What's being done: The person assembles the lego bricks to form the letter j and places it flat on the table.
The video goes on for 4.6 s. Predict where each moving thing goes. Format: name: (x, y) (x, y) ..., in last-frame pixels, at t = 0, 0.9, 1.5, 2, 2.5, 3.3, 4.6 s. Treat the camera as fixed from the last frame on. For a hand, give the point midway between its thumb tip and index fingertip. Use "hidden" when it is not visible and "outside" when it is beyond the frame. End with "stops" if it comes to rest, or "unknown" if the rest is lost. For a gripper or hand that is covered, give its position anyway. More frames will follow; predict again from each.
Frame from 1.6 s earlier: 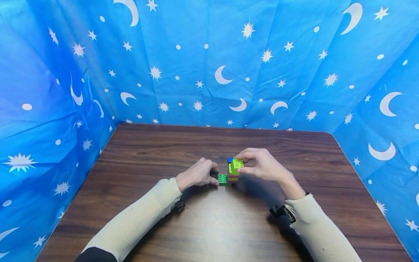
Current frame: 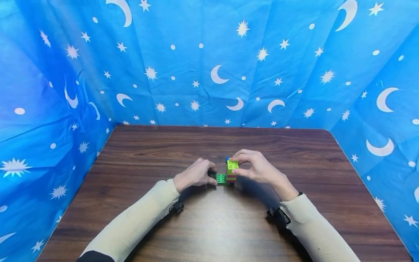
lime green square lego brick: (232, 166) (233, 165) (233, 161) (232, 156) (231, 156) (230, 159) (229, 168)
green, pink and black J-shaped lego assembly: (228, 178) (228, 178) (228, 177) (227, 176) (226, 177) (227, 181) (227, 189)
left hand: (220, 178) (220, 179) (220, 176) (219, 176) (218, 178) (219, 183) (215, 197)
right hand: (233, 166) (235, 166) (235, 164) (234, 159) (233, 157) (233, 160) (232, 168)

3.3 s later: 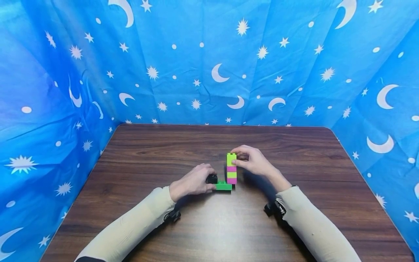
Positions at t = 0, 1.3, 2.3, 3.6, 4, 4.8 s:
lime green square lego brick: (231, 156) (230, 166) stops
green, pink and black J-shaped lego assembly: (228, 178) (228, 187) stops
left hand: (220, 181) (216, 194) stops
right hand: (234, 158) (232, 166) (233, 169) (235, 153) (234, 154) (233, 157)

